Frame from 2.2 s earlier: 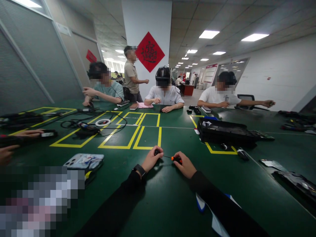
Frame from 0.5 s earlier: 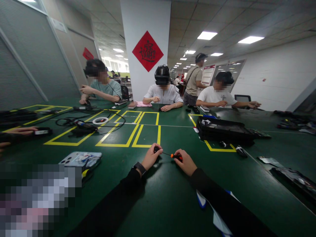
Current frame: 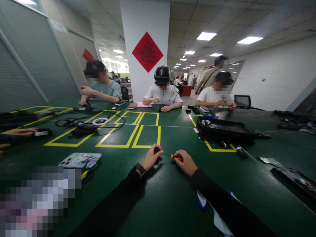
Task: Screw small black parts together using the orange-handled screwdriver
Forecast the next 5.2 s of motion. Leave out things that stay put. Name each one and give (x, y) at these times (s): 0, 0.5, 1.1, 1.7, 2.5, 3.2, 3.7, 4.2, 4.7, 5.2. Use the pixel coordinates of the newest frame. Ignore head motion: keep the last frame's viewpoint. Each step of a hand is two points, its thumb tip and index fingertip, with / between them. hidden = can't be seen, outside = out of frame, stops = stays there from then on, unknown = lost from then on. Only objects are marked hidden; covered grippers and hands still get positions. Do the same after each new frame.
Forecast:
left hand: (162, 151)/(162, 150) (163, 152)/(162, 151) (162, 151)/(162, 150) (162, 151)/(162, 150) (162, 151)/(162, 150) (162, 151)/(161, 149) (162, 151)/(161, 149) (160, 157)/(162, 150) (160, 159)/(162, 149) (159, 161)/(161, 149)

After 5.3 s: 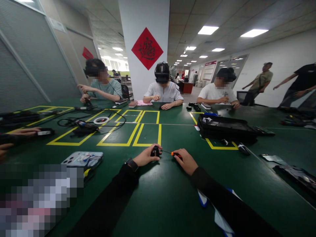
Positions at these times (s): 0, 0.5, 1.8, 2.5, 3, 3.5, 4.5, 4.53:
left hand: (160, 159)/(162, 148) (160, 159)/(162, 148) (160, 153)/(162, 147) stops

